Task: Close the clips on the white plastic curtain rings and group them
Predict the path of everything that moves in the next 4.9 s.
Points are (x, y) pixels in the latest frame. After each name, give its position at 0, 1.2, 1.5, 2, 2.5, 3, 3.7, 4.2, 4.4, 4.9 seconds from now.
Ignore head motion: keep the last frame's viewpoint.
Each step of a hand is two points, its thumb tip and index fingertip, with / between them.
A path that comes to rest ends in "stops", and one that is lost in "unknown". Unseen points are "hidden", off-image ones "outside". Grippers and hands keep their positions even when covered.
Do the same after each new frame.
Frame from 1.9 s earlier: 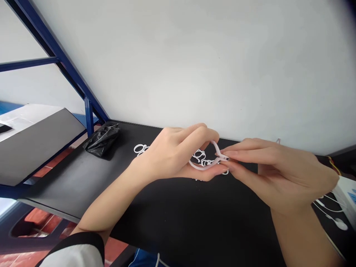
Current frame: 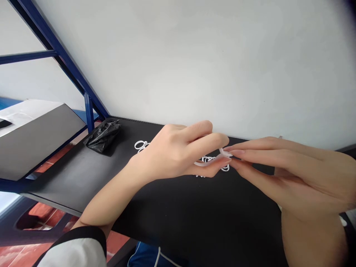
white plastic curtain ring: (210, 154) (208, 152) (209, 152) (215, 155) (172, 139) hidden hidden hidden hidden hidden
white plastic curtain ring: hidden hidden hidden hidden (186, 140) (186, 140) (186, 140) (197, 138) (211, 147) (213, 143)
left hand: (227, 154)/(217, 145) (230, 150)/(221, 144) (229, 154)/(219, 144) (229, 160)/(213, 158) (179, 140)/(173, 141) (171, 152)/(170, 147) (187, 143)/(187, 142) (199, 143)/(200, 145) (207, 155)/(208, 158) (212, 149)/(213, 152)
right hand: (231, 155)/(229, 161) (234, 161)/(218, 166) (231, 169)/(218, 168) (224, 156)/(216, 159) (209, 151)/(206, 150) (206, 151)/(205, 150) (209, 147)/(207, 146) (218, 139)/(217, 140) (225, 138)/(232, 155) (227, 144)/(233, 159)

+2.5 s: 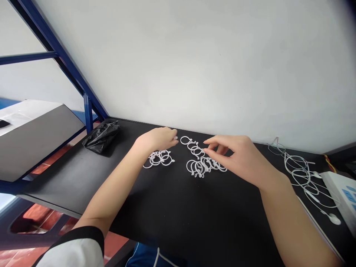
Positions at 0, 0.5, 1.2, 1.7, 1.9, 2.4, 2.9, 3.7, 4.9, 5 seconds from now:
white plastic curtain ring: (185, 140) (185, 140) (185, 141) (195, 137) (208, 145) (209, 141) (209, 139) (201, 148) (200, 152) (200, 151)
left hand: (178, 141)/(172, 142) (170, 152)/(169, 148) (185, 144)/(186, 142) (198, 143)/(198, 145) (205, 154)/(206, 157) (209, 148)/(210, 150) (214, 152)/(214, 142) (218, 157)/(206, 151) stops
right hand: (207, 150)/(205, 150) (204, 150)/(203, 150) (207, 147)/(206, 146) (215, 139)/(214, 140) (222, 138)/(229, 154) (224, 143)/(230, 158) (222, 144)/(224, 158) (231, 142)/(223, 158) (218, 155)/(217, 165) (218, 155)/(218, 165)

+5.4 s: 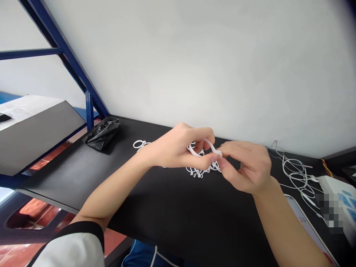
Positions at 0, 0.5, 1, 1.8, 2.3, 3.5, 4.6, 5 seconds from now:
right hand: (218, 156)/(220, 166) (218, 157)/(222, 168) (219, 158)/(219, 167) (221, 160)/(221, 173) (221, 161)/(225, 178) (222, 161)/(215, 169) (219, 156)/(215, 163) (214, 152)/(215, 161)

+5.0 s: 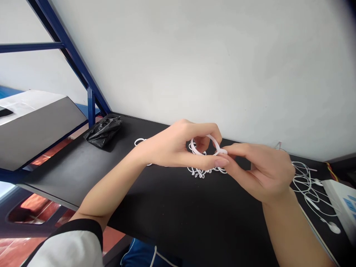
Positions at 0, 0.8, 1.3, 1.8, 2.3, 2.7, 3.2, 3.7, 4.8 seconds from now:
white plastic curtain ring: (205, 146) (179, 131) hidden hidden hidden hidden hidden hidden hidden
white plastic curtain ring: hidden (194, 146) (195, 149) (197, 149) (200, 146) (199, 139) (208, 145) (206, 151) (205, 147)
left hand: (226, 165)/(216, 154) (174, 137)/(182, 135) (169, 150)/(170, 142) (166, 151)/(169, 145) (170, 149)/(170, 143) (198, 156)/(198, 148) (207, 154)/(195, 161) (203, 155)/(187, 157) (229, 177)/(216, 150)
right hand: (221, 153)/(221, 163) (202, 147)/(199, 143) (197, 155)/(197, 155) (198, 155)/(201, 156) (198, 150)/(202, 154) (198, 148)/(201, 153) (231, 178)/(215, 158) (212, 156)/(213, 141) (216, 152)/(218, 159)

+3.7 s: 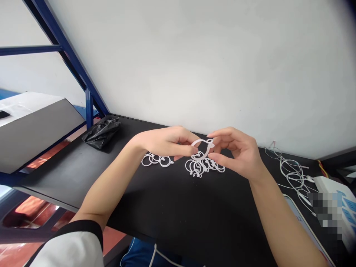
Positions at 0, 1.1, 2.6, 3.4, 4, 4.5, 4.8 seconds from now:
left hand: (199, 153)/(183, 155) (221, 172)/(211, 148) (218, 160)/(210, 153) (217, 162)/(209, 152) (218, 160)/(210, 151) stops
right hand: (208, 154)/(208, 140) (211, 151)/(213, 156) (228, 148)/(223, 145) (213, 155)/(216, 154) (218, 153)/(220, 155) stops

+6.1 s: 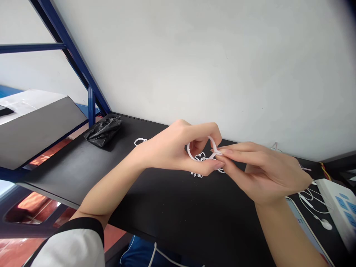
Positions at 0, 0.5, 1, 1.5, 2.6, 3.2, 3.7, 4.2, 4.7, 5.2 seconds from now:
white plastic curtain ring: hidden hidden hidden hidden (191, 151) (191, 154) (191, 153) (193, 150) (196, 151) (201, 149)
left hand: (222, 166)/(213, 153) (224, 177)/(212, 148) (225, 167)/(219, 145) (225, 174)/(213, 149) unknown
right hand: (219, 152)/(219, 156) (218, 153)/(220, 154) (220, 153)/(225, 154) (219, 156)/(222, 155) (195, 158)/(194, 155) (198, 155)/(197, 158) (199, 155)/(198, 158) (200, 152)/(200, 154) (209, 154)/(207, 156) (214, 152)/(213, 154)

